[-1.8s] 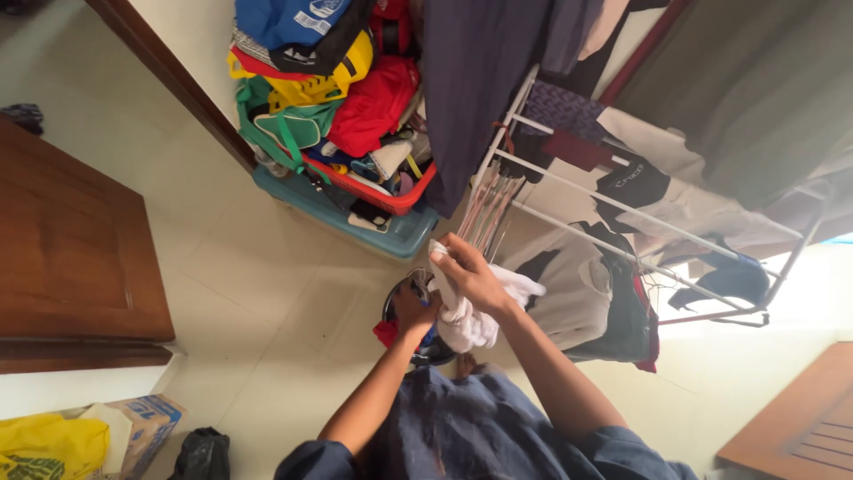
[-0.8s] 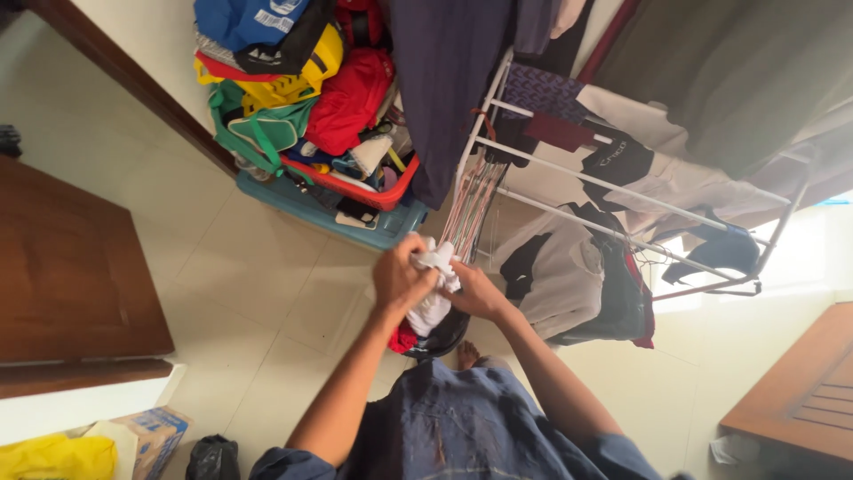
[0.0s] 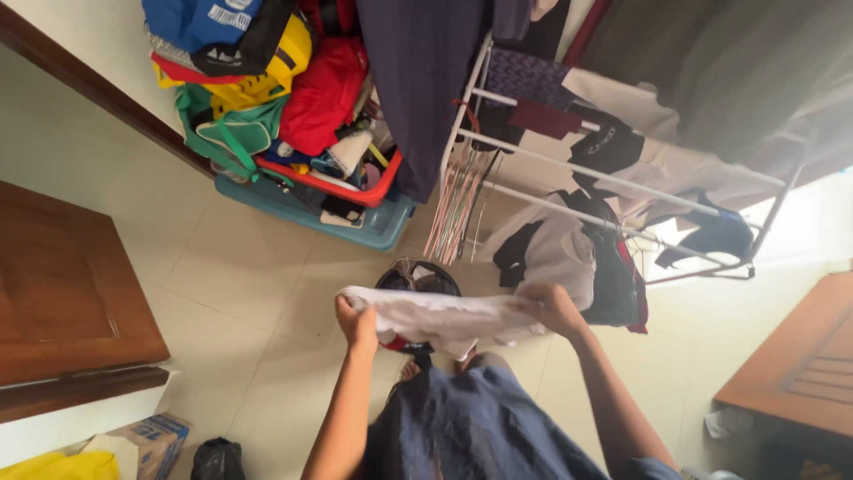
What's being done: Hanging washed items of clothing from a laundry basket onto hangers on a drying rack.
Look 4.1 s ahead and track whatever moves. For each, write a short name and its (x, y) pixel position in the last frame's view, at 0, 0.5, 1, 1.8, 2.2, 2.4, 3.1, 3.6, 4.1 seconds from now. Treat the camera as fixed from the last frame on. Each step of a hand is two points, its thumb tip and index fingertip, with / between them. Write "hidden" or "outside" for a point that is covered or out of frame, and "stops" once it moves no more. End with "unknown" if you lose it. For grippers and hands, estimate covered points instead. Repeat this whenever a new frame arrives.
white T-shirt: (446, 320) (451, 298) (447, 297) (401, 269) (362, 292) (358, 334) (325, 319) (358, 321) (370, 336)
thin white wire hanger: (477, 233) (483, 236) (493, 234) (462, 304) (435, 364) (414, 354) (344, 230) (340, 225) (350, 278)
left hand: (369, 305)/(355, 291) (440, 331)/(408, 307) (433, 321)/(415, 319) (395, 288)/(384, 281) (382, 300)/(372, 303) (370, 328)/(365, 298) (122, 287)/(141, 284) (206, 322)/(211, 315) (321, 294)/(321, 296)
right hand: (514, 307)/(518, 302) (493, 225)/(487, 224) (497, 204)/(502, 204) (422, 311)/(412, 294) (391, 313)/(375, 302) (410, 319)/(389, 303) (434, 324)/(435, 295) (433, 232)/(439, 231) (412, 325)/(391, 241)

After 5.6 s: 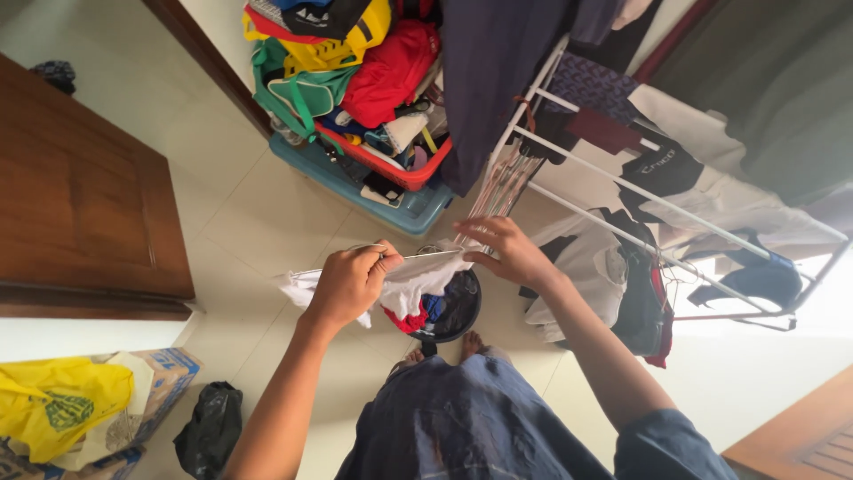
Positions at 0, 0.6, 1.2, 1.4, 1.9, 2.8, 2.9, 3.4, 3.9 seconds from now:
white T-shirt: (407, 283) (423, 284) (397, 285) (442, 275) (498, 274) (563, 289) (555, 272) (565, 280) (565, 280)
thin white wire hanger: (404, 256) (395, 266) (422, 240) (438, 244) (502, 255) hidden hidden hidden hidden
blue shirt: (433, 308) (433, 308) (433, 308) (433, 308) (433, 308) (433, 308) (433, 308) (433, 308) (422, 293)
left hand: (395, 255)/(389, 259) (390, 261)/(384, 263) (428, 250)/(422, 249) (419, 254)/(417, 227) (442, 256)/(447, 249) (468, 297)/(467, 290) (451, 305)/(451, 300) (427, 335)/(428, 333) (400, 386)/(399, 381)
right hand: (466, 260)/(455, 230) (456, 270)/(459, 248) (449, 261)/(441, 256) (468, 250)/(456, 238) (525, 280)/(540, 268) (599, 240)/(596, 235) (598, 240)/(591, 232) (619, 245)/(620, 245) (431, 274)/(434, 264)

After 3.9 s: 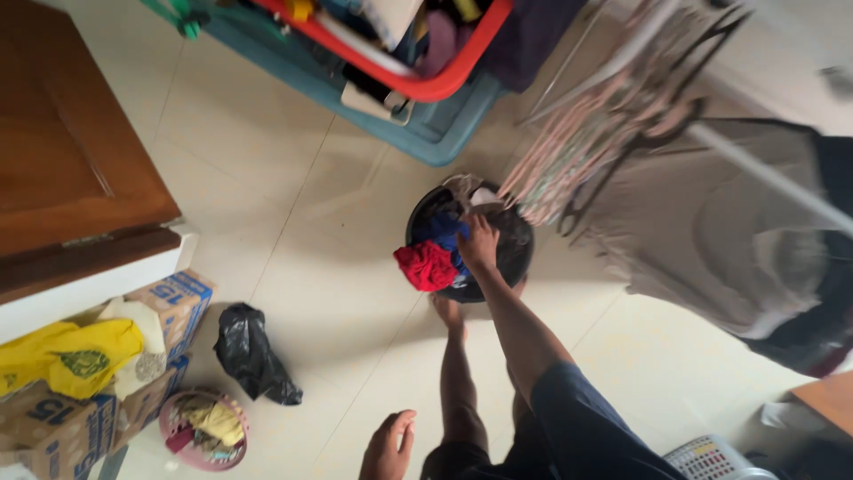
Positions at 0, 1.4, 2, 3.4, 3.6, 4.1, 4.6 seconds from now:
blue shirt: (446, 232) (517, 419) (485, 374) (553, 464) (539, 463) (531, 411) outside
left hand: (413, 423)/(412, 412) outside (314, 429)/(314, 395) outside outside (505, 440)/(469, 382) outside
right hand: (459, 233)/(462, 217) outside unknown

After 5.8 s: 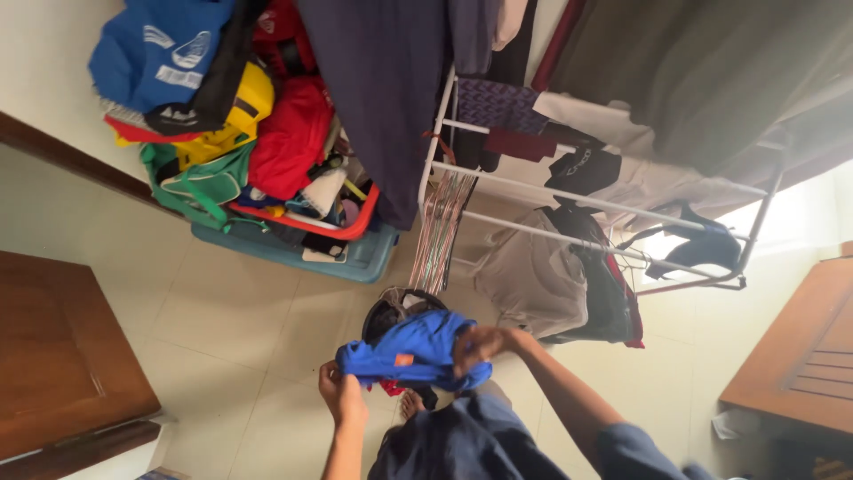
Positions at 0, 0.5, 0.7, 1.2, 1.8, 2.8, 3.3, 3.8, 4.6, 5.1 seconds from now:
blue shirt: (416, 351) (402, 331) (416, 332) (404, 341) (394, 345) (389, 340) (378, 344) (387, 333) (492, 335) (534, 269)
black plastic hanger: hidden (460, 228) (461, 230) (459, 234) (496, 322) (436, 405) (326, 328) (384, 334) (523, 306) (539, 239)
left hand: (347, 357)/(344, 360) (395, 308)/(384, 307) (393, 334)/(388, 321) (406, 343)/(381, 317) (373, 334)/(368, 328) (344, 394)/(346, 385) (279, 344)/(281, 339) (272, 361)/(274, 350) (352, 332)/(358, 327) (421, 326)/(423, 322)
right hand: (464, 371)/(464, 365) (456, 239)/(465, 235) (456, 237)/(468, 232) (450, 238)/(466, 226) (492, 300)/(490, 295) (429, 408)/(409, 364) (479, 387)/(492, 368) (448, 340)/(456, 326) (573, 330)/(567, 318) (542, 261)/(543, 254)

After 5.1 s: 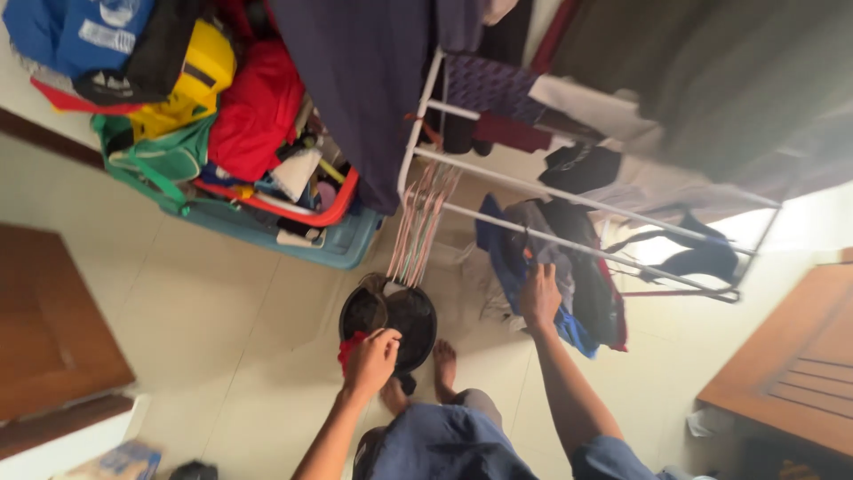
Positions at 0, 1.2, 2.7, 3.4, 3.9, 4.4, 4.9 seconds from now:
red garment: (350, 351) (352, 344) (244, 376) (254, 448) (267, 434) (294, 403) (278, 453)
left hand: (393, 340)/(395, 335) (389, 436)/(391, 433) (182, 378)/(135, 384) (244, 368)/(273, 327) (221, 410)/(258, 336) (276, 377)/(256, 366) (256, 369)/(236, 362)
right hand: (529, 273)/(532, 265) (358, 376)/(357, 354) (365, 292)/(364, 290) outside (414, 379)/(371, 347) (369, 313)/(358, 297) (347, 420)/(346, 360)

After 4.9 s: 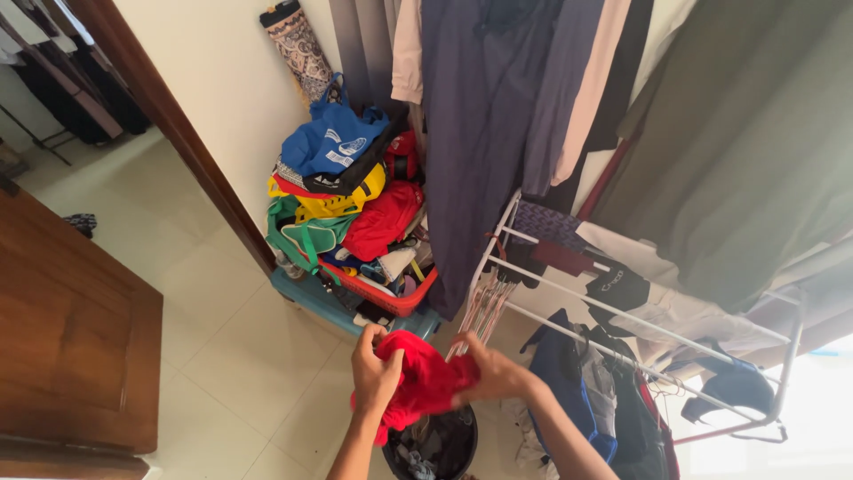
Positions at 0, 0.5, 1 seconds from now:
red garment: (420, 380) (422, 398) (415, 399)
left hand: (394, 344)/(385, 335) (347, 402)/(344, 379) (350, 406)/(350, 394)
right hand: (453, 393)/(457, 349) (484, 362)/(491, 347) (491, 369)/(493, 356)

